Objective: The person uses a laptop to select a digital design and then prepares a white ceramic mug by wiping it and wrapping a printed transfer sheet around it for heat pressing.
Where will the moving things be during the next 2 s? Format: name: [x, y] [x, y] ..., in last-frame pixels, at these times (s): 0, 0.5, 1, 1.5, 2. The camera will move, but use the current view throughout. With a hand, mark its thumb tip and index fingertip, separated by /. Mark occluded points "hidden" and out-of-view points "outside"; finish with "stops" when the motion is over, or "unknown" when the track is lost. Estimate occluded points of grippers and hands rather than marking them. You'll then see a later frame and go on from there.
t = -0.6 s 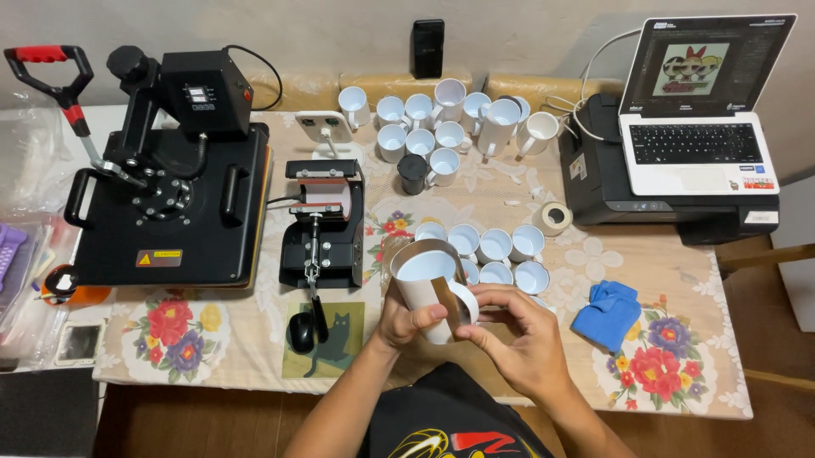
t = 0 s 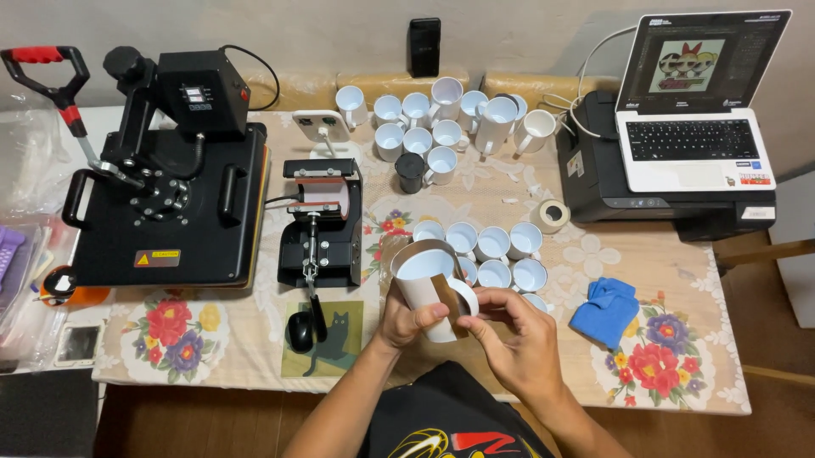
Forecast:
white mug wrapped in transfer sheet: [432, 290] [431, 290] [427, 288] [409, 295] [377, 325]
left hand: [444, 309]/[447, 264] [444, 307]/[435, 261] [445, 309]/[447, 264] [435, 332]/[407, 262] [383, 361]/[375, 300]
right hand: [460, 319]/[473, 303] [451, 325]/[475, 302] [448, 315]/[471, 301] [427, 317]/[446, 306] [401, 348]/[421, 332]

